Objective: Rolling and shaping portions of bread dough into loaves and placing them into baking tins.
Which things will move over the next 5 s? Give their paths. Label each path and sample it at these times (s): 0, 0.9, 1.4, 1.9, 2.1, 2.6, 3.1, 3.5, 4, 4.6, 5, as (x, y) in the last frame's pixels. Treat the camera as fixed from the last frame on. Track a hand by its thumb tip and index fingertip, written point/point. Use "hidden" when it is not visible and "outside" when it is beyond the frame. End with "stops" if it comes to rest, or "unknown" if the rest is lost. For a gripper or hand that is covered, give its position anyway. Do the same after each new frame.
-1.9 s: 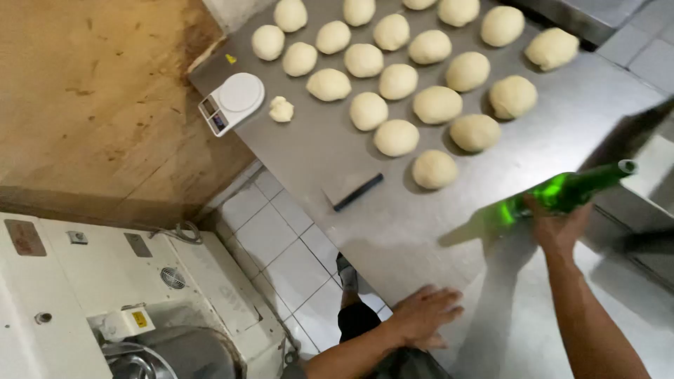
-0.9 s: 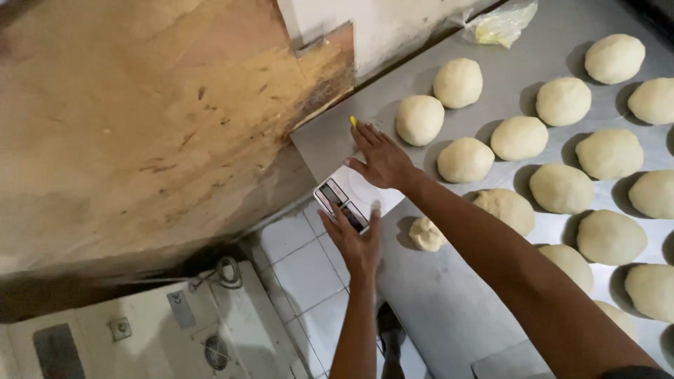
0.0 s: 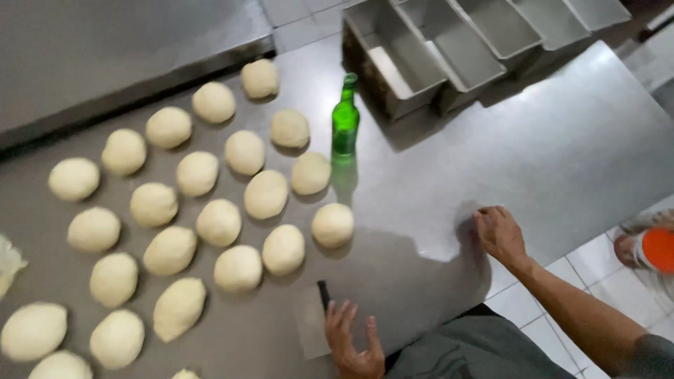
green glass bottle: (345, 121) (345, 121) (345, 121) (345, 121) (345, 121) (345, 121) (345, 121) (345, 121) (345, 121) (285, 167) (384, 264)
left hand: (369, 320)/(352, 310) (467, 231)/(440, 210) (575, 258)/(532, 226) (434, 270)/(399, 260) (453, 283)/(416, 283) (370, 332)/(350, 333) outside (362, 283)/(343, 273) (446, 243)/(412, 217) (376, 136)/(339, 144) (441, 221)/(408, 226)
right hand: (469, 218)/(477, 211) (528, 211)/(532, 182) (522, 175)/(537, 152) unknown

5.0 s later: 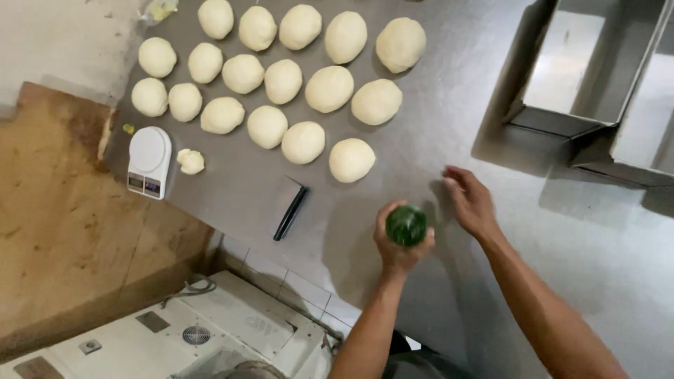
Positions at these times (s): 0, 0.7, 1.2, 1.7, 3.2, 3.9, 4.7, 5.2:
green glass bottle: (405, 225) outside outside outside outside outside outside outside
portion of bread dough: (352, 160) (370, 204) (479, 364) outside outside outside outside outside
left hand: (431, 230)/(401, 204) outside/(338, 372) outside/(448, 377) outside outside outside outside outside
right hand: (440, 183)/(445, 165) (369, 203)/(375, 179) (476, 346)/(484, 323) outside outside outside outside outside

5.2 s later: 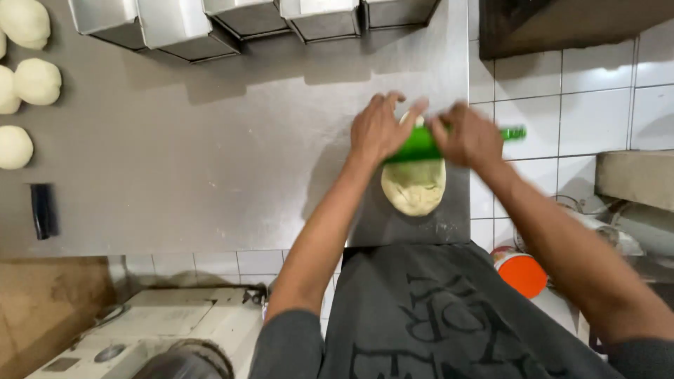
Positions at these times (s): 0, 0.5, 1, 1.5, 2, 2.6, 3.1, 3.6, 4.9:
green glass bottle: (442, 141) (451, 258) (441, 195) (432, 185) (420, 158) (446, 231) (457, 278) (435, 143) (451, 281)
portion of bread dough: (414, 171) (442, 226) (427, 211) (416, 205) (402, 192) (427, 215) (442, 227) (405, 198) (430, 216)
left hand: (423, 117)/(400, 109) (442, 258)/(430, 230) (413, 183)/(403, 175) (412, 181)/(400, 165) (405, 161)/(395, 143) (428, 200)/(406, 171) (450, 280)/(437, 253) (420, 128)/(405, 125) (435, 296)/(430, 272)
right hand: (430, 133)/(438, 134) (441, 267)/(446, 229) (432, 193)/(429, 179) (430, 183)/(428, 168) (415, 171)/(413, 150) (434, 229)/(436, 211) (448, 291)/(452, 249) (437, 123)/(440, 124) (446, 295)/(450, 250)

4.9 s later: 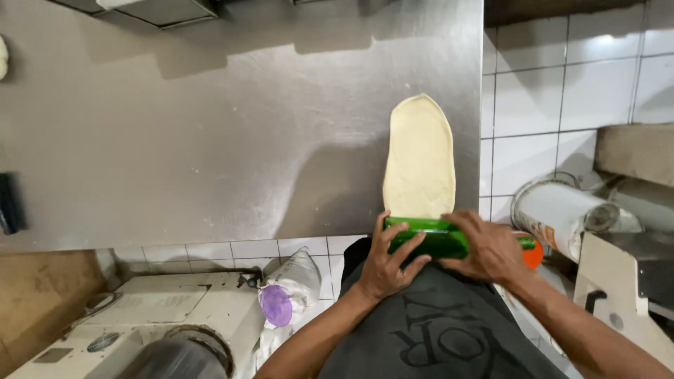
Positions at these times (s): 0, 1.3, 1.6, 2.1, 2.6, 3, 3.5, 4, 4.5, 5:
green glass bottle: (444, 239) (446, 222) (447, 210) (185, 286) (181, 300) (150, 285) (163, 217) (283, 193) (337, 150) (382, 152)
portion of bread dough: (420, 165) (423, 155) (458, 153) stops
portion of bread dough: outside outside outside outside outside (20, 160) (457, 125) (375, 176) (380, 163) (361, 155)
left hand: (428, 255)/(423, 230) (433, 250)/(426, 223) (417, 255)/(396, 205) (218, 298)/(197, 283) (205, 306)/(184, 299) (178, 294)/(165, 284) (201, 246)/(178, 222) (322, 234)/(293, 195) (348, 201)/(315, 159) (367, 167)/(364, 135)
right hand: (440, 254)/(443, 208) (443, 247)/(441, 205) (440, 243)/(398, 208) (158, 177)/(142, 147) outside (47, 152)/(62, 132) (413, 202)/(420, 156) (385, 201)/(382, 180) (372, 174)/(369, 140) (384, 155)/(380, 138)

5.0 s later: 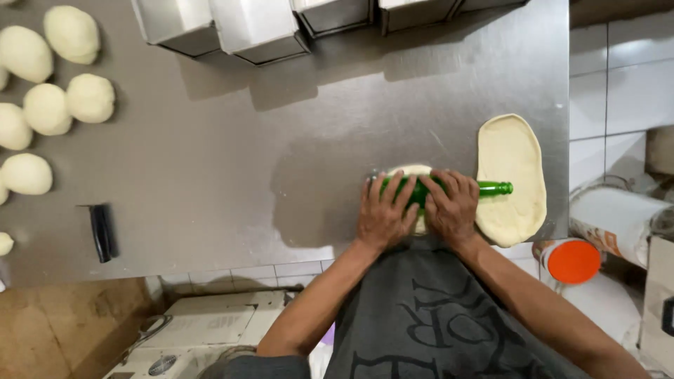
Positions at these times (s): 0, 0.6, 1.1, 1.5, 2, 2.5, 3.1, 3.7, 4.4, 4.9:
green glass bottle: (430, 191) (420, 158) (435, 149) (437, 237) (437, 237) (424, 176) (438, 133) (454, 279) (438, 132) (472, 156)
portion of bread dough: (511, 180) (511, 180) (511, 180) (511, 180) (511, 180) (511, 180) (511, 180) (511, 180) (511, 180) (454, 204)
portion of bread dough: (411, 195) (402, 192) (405, 173) (420, 201) (413, 196) (408, 205) (408, 195) (428, 210) (393, 205) (383, 209)
left hand: (414, 204)/(412, 175) (406, 174)/(396, 149) (407, 124)/(385, 120) (428, 246)/(411, 221) (415, 253)/(410, 233) (410, 168)/(395, 155) (416, 103)/(391, 98) (433, 293)/(427, 266) (417, 99)/(401, 118) (451, 160)/(449, 137)
right hand: (431, 193)/(427, 177) (421, 169)/(418, 149) (421, 140)/(424, 136) (435, 253)/(432, 222) (434, 264)/(431, 228) (429, 163)/(431, 159) (428, 119)/(432, 118) (452, 295)/(443, 249) (427, 152)/(435, 114) (473, 153)/(468, 139)

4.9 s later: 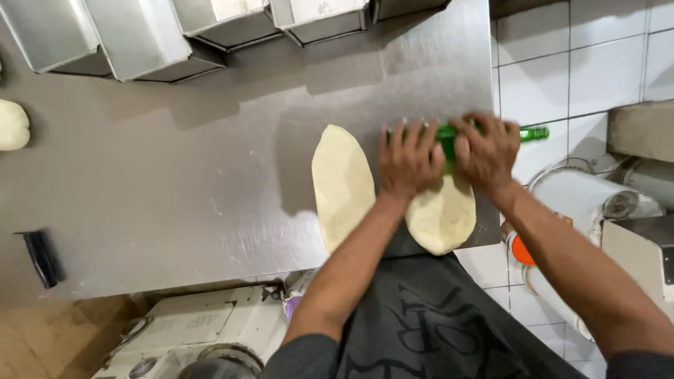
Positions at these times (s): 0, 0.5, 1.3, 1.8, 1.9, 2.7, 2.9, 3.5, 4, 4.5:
green glass bottle: (458, 140) (474, 82) (233, 257) (155, 332) (159, 327) (193, 249) (266, 240) (353, 192) (343, 165) (331, 159)
portion of bread dough: (440, 192) (453, 180) (513, 172) stops
portion of bread dough: (11, 124) (11, 124) (11, 124) (18, 110) (43, 115) (355, 234) (329, 220) (338, 221) (326, 201) (317, 202)
left hand: (437, 145)/(434, 120) (453, 117)/(442, 73) (251, 286)/(249, 253) (170, 349)/(168, 320) (174, 343)/(173, 316) (215, 290)/(208, 248) (285, 285)/(266, 237) (338, 230)/(321, 182) (325, 154)/(320, 149) (316, 160)/(308, 140)
right hand: (459, 136)/(454, 122) (459, 58)/(461, 65) (305, 181)/(308, 165) (37, 93)/(47, 49) (62, 103)/(81, 69) (355, 222)/(368, 200) (335, 240)/(326, 211) (360, 225)/(359, 213) (340, 146)/(342, 148) (330, 155)/(324, 140)

